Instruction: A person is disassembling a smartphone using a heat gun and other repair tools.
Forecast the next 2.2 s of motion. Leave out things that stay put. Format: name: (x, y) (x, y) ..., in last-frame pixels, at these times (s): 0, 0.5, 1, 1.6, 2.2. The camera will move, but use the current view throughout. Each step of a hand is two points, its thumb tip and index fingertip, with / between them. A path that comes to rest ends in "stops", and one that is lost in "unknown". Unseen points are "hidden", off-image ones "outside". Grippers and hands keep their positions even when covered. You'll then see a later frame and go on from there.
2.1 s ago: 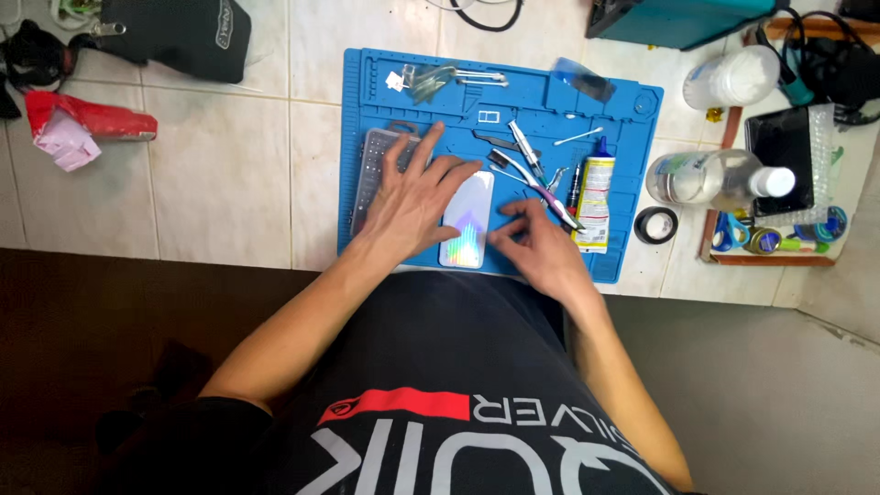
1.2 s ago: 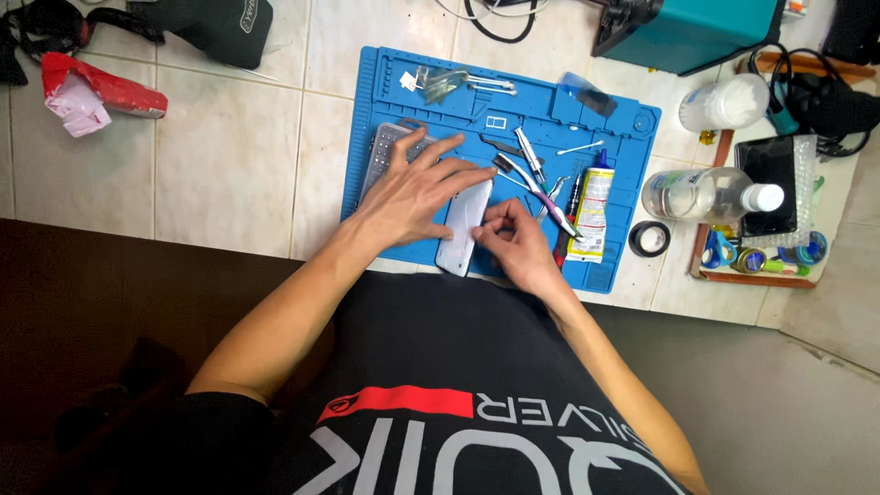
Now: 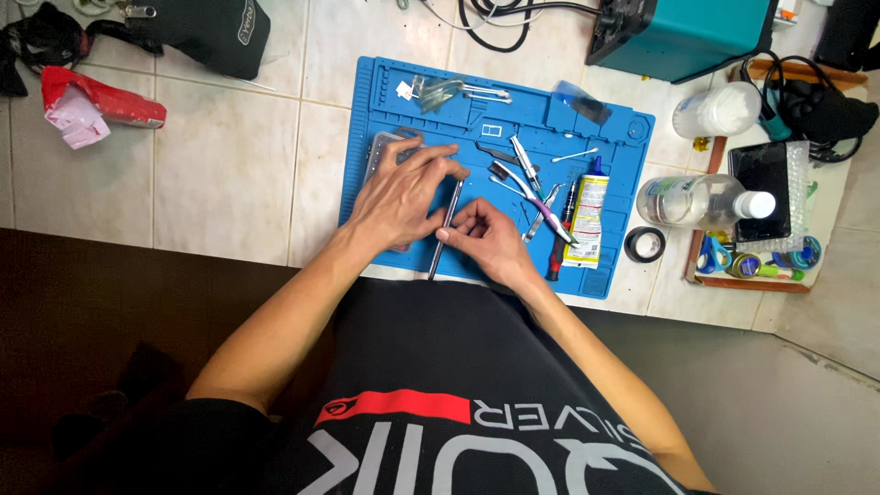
white iridescent smartphone: (445, 228) (447, 228) (463, 220) stops
left hand: (442, 210)/(458, 175) (443, 211)/(456, 179) (450, 213)/(458, 196) stops
right hand: (438, 236)/(456, 224) (442, 236)/(458, 223) (478, 221)/(484, 223) (480, 221)/(497, 215) (464, 225)/(487, 240)

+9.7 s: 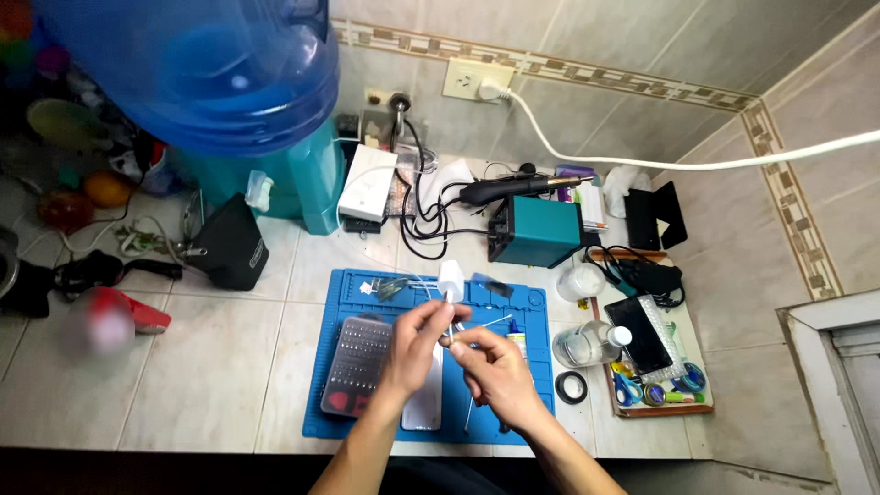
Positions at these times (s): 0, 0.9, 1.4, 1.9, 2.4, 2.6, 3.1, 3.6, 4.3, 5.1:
white charger with cable: (451, 281) (457, 336) (531, 376) (553, 366) (515, 298) (477, 318) (560, 319) (495, 313) (544, 315) (483, 365)
left hand: (447, 308)/(468, 317) (451, 334)/(436, 341) (435, 294)/(430, 281) (470, 315)/(471, 310) (457, 332)/(461, 326) (470, 305)/(476, 302) (477, 304)/(468, 308) (491, 331)/(479, 323) (485, 342)/(470, 346) (478, 345)/(483, 339)
right hand: (455, 345)/(446, 347) (451, 343)/(458, 303) (531, 351)/(509, 354) (593, 357)/(566, 335) (518, 297)/(519, 269) (481, 320)/(464, 312) (604, 304)/(582, 293) (521, 310)/(486, 293) (597, 293)/(578, 298) (545, 325)/(512, 364)

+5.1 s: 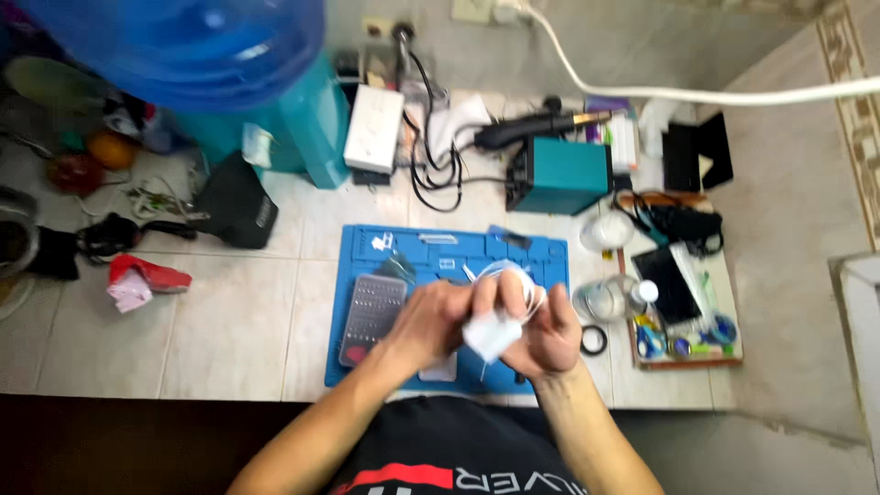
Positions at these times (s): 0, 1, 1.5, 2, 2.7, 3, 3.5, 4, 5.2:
white charger with cable: (491, 331) (483, 261) (471, 275) (464, 286) (470, 288) (464, 284) (449, 296) (442, 298) (417, 320)
left hand: (488, 309)/(494, 302) (494, 297)/(486, 293) (487, 292)/(453, 231) (482, 292)/(463, 268) (485, 298)/(483, 286) (477, 295)/(475, 287) (477, 306)/(459, 307) (458, 308)/(451, 293) (442, 328)/(429, 311)
right hand: (556, 295)/(520, 334) (585, 267)/(510, 217) (578, 264)/(492, 230) (483, 288)/(461, 252) (483, 389)/(491, 304) (464, 394)/(474, 305) (490, 321)/(500, 287) (477, 319)/(479, 321) (506, 295)/(496, 296)

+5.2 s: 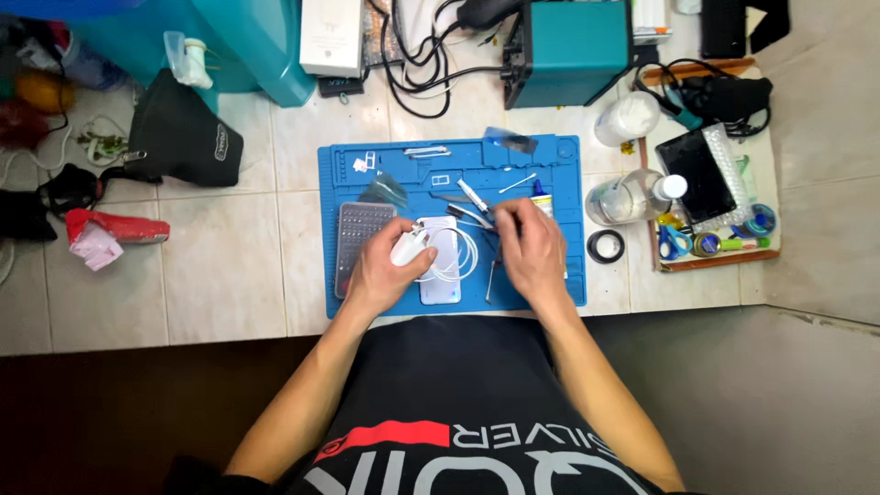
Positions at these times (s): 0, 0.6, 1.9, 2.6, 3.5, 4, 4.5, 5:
white iridescent smartphone: (439, 260) (439, 260) (439, 260) (431, 258) (469, 211) (455, 235) (451, 241) (440, 239)
white charger with cable: (408, 247) (383, 268) (333, 441) (332, 432) (327, 425) (297, 438) (127, 416) (72, 369)
white and purple toothbrush: (474, 219) (479, 185) (448, 170) (489, 169) stops
left hand: (436, 254)/(421, 236) (410, 275)/(395, 258) (344, 445)/(337, 451) (349, 433)/(342, 454) (345, 434)/(341, 421) (316, 443)/(315, 439) (129, 411)/(135, 414) (72, 356)/(76, 362)
right hand: (505, 210)/(493, 212) (489, 214)/(497, 210) (462, 195)/(466, 180) (426, 265)/(434, 210) (491, 166)/(452, 175) (457, 194)/(430, 188) (451, 214)/(448, 202) (444, 214)/(454, 213)

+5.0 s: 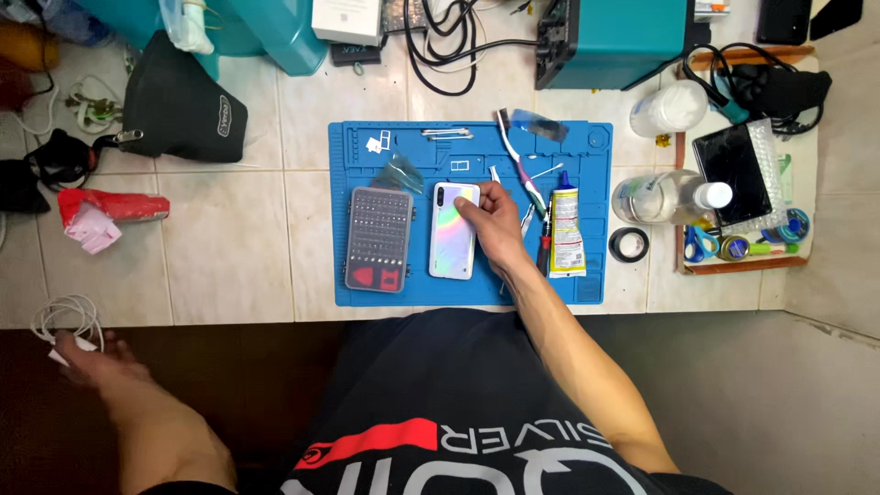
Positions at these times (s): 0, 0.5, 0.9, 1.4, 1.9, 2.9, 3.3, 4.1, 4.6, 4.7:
white iridescent smartphone: (454, 231) (454, 232) (453, 230) (451, 227) (449, 226) (511, 233) (494, 229) (500, 234) (481, 241) (483, 245)
white charger with cable: (66, 351) (58, 324) (62, 301) stops
left hand: (68, 331)/(72, 335) (45, 300)/(40, 309) (16, 294)/(7, 316) (38, 317)/(40, 327) (82, 340)/(91, 325) (299, 304)/(301, 299) (418, 294)/(406, 299) (450, 323)/(454, 317) (455, 286)/(453, 255) (455, 282)/(454, 258)
right hand: (458, 201)/(469, 200) (460, 203)/(468, 199) (460, 201)/(467, 198) (464, 197)/(462, 190) (463, 196)/(460, 189) (521, 176)/(485, 181) (515, 185)/(475, 180) (550, 184)/(492, 196) (517, 203)/(466, 190) (518, 209)/(471, 200)

